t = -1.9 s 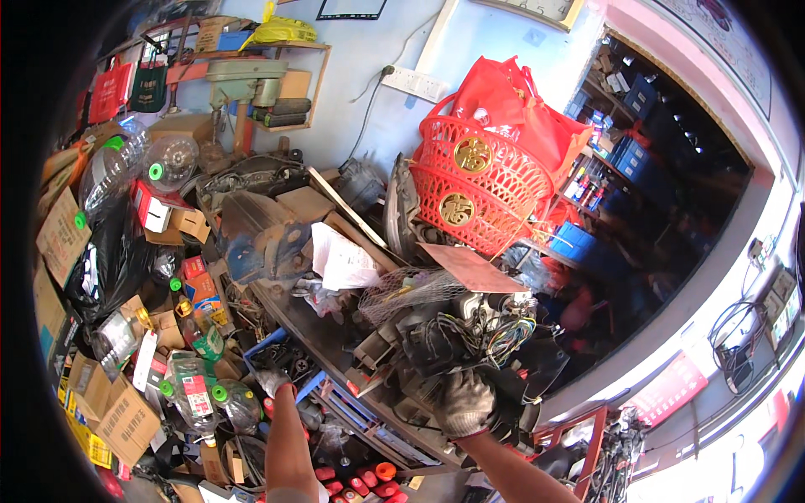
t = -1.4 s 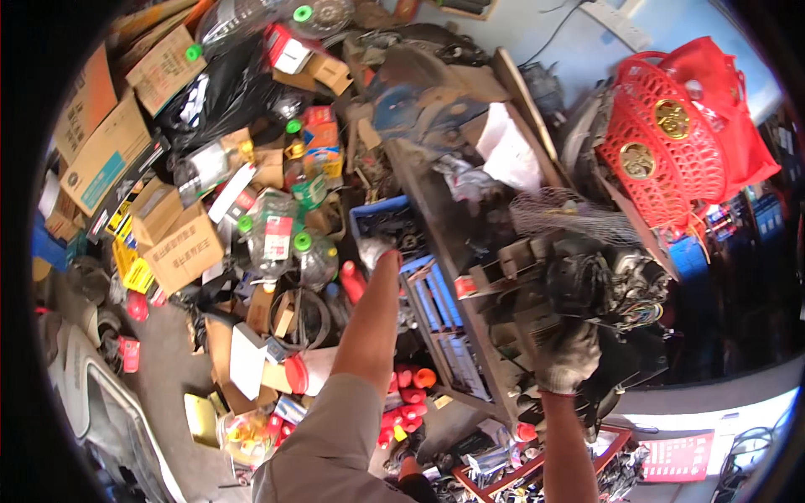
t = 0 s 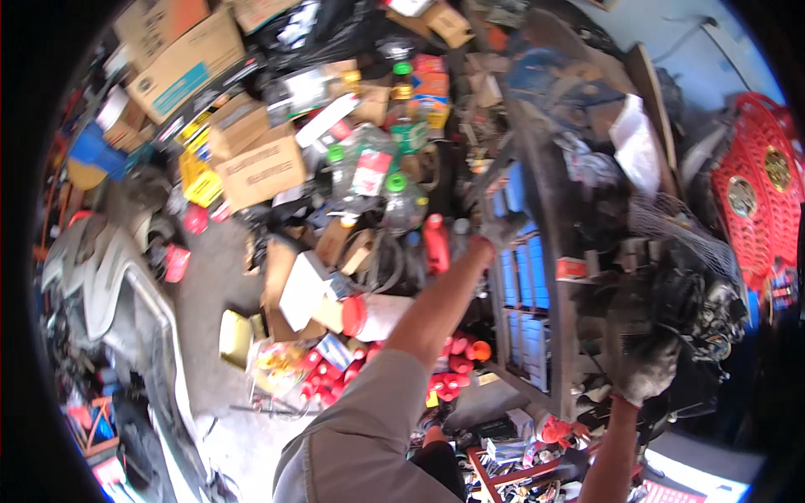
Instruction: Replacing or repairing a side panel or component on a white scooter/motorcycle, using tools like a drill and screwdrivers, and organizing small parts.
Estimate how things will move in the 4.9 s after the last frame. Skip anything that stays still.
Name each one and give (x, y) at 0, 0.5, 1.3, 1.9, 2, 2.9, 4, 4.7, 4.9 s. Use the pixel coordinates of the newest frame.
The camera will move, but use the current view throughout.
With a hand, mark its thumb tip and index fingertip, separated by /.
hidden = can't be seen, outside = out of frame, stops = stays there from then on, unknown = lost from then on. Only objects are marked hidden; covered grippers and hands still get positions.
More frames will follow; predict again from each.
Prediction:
blue plastic parts drawer: (507, 196) (544, 229) stops
small thin metal bit: hidden hidden hidden hidden hidden hidden (183, 500) (142, 445) (127, 427)
left hand: (564, 249)/(562, 242) (356, 434)/(356, 435) (298, 459)/(306, 456) outside outside outside (181, 500)/(182, 499) (139, 441)/(144, 446) (124, 425)/(128, 429)
right hand: (663, 353)/(689, 357) (628, 332)/(655, 318) (367, 358)/(379, 347) (235, 471)/(236, 468) outside outside outside/(151, 497) (134, 464)/(136, 460) (123, 433)/(126, 430)

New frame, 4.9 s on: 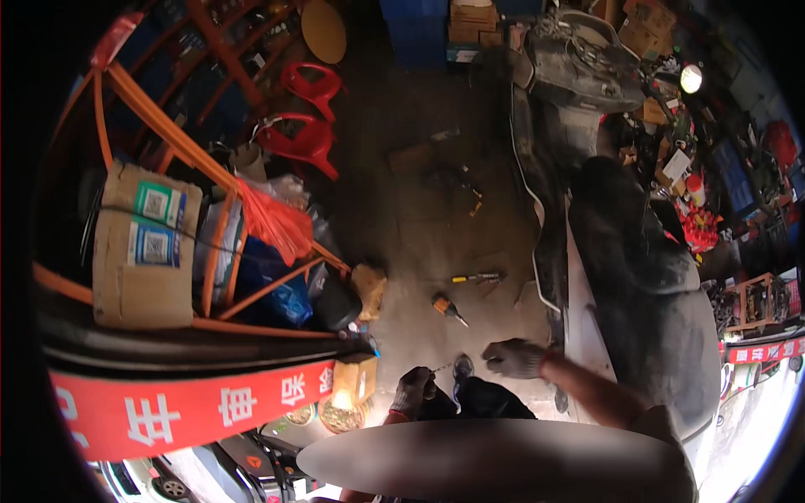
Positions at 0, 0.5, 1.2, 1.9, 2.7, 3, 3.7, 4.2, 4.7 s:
small thin metal bit: (441, 367) (402, 248) (430, 146) (469, 160) hidden hidden hidden hidden hidden
left hand: (427, 368)/(434, 377) (401, 249)/(401, 261) (407, 144)/(405, 148) (407, 98)/(403, 103) (371, 100)/(371, 103) (379, 94)/(381, 100) (363, 46)/(362, 51) (330, 42)/(329, 47) (300, 57)/(300, 63)
right hand: (489, 367)/(488, 357) (407, 246)/(408, 246) (448, 147)/(447, 153) (494, 162)/(488, 164) (486, 109)/(485, 111) (468, 86)/(467, 88) (383, 49)/(384, 52) (335, 60)/(336, 61) (268, 34)/(272, 37)

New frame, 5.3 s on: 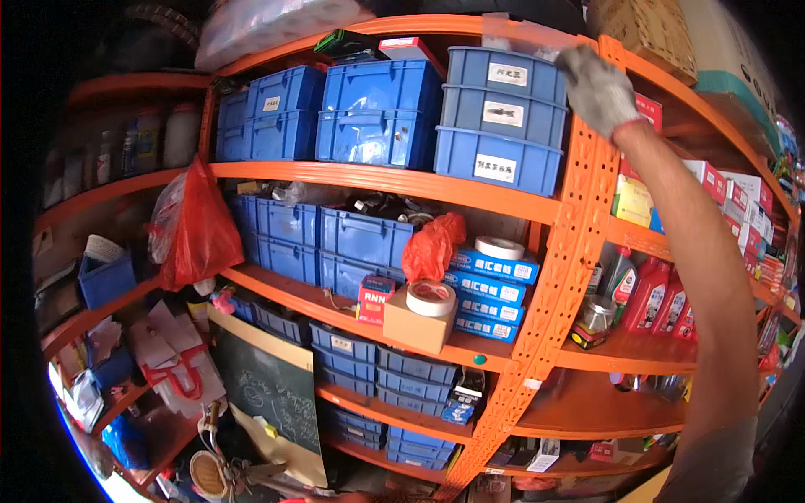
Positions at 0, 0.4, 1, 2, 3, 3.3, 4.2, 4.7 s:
clear bag of white zip ties: (519, 36) (514, 33) (550, 78) outside hidden hidden hidden hidden
left hand: (416, 484)/(423, 481) (405, 454)/(413, 452) (425, 438)/(432, 432) unknown
right hand: (571, 72)/(566, 61) (552, 34)/(549, 25) outside outside outside outside outside outside

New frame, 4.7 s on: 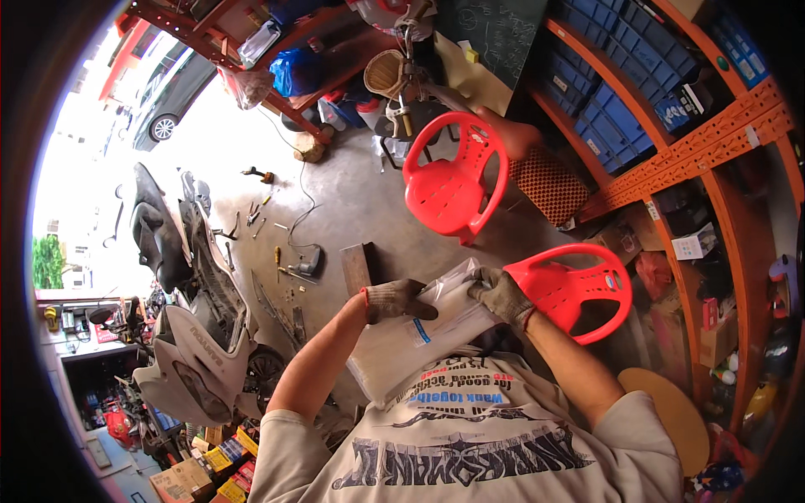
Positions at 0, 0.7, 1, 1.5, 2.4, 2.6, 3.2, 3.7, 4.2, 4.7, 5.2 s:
clear bag of white zip ties: (418, 331) (423, 334) (421, 338) (422, 339) (429, 328) (440, 325) (428, 324) (414, 331) (421, 326) stops
small bunch of white zip ties: hidden hidden hidden hidden (483, 265) (493, 259) (444, 240) (435, 253) (451, 255) (462, 247) (542, 217)
left hand: (435, 318)/(434, 309) (430, 324)/(434, 308) (427, 328)/(432, 310) (427, 330)/(431, 315) (430, 328)/(431, 308) (435, 328)/(445, 308) (417, 325)/(423, 296) (409, 336)/(411, 311) (412, 334)/(416, 310) stops
right hand: (470, 289)/(466, 284) (486, 273)/(478, 278) (476, 287)/(472, 286) (475, 284)/(474, 286) (505, 260)/(490, 263) (503, 251)/(492, 253) (445, 234)/(442, 238) (444, 240)/(439, 247) (458, 246)/(451, 248) (471, 224)/(466, 225) (591, 157)/(584, 158)

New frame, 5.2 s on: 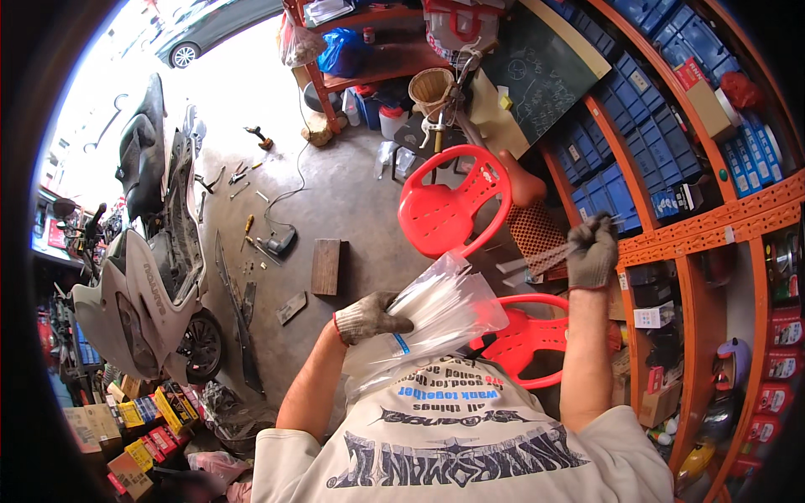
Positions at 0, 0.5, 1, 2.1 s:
small bunch of white zip ties: (553, 254) (491, 271) (514, 255) (513, 328)
right hand: (606, 217)/(601, 216) (470, 267)/(470, 272) (543, 215)/(531, 222) (472, 285)/(464, 282)

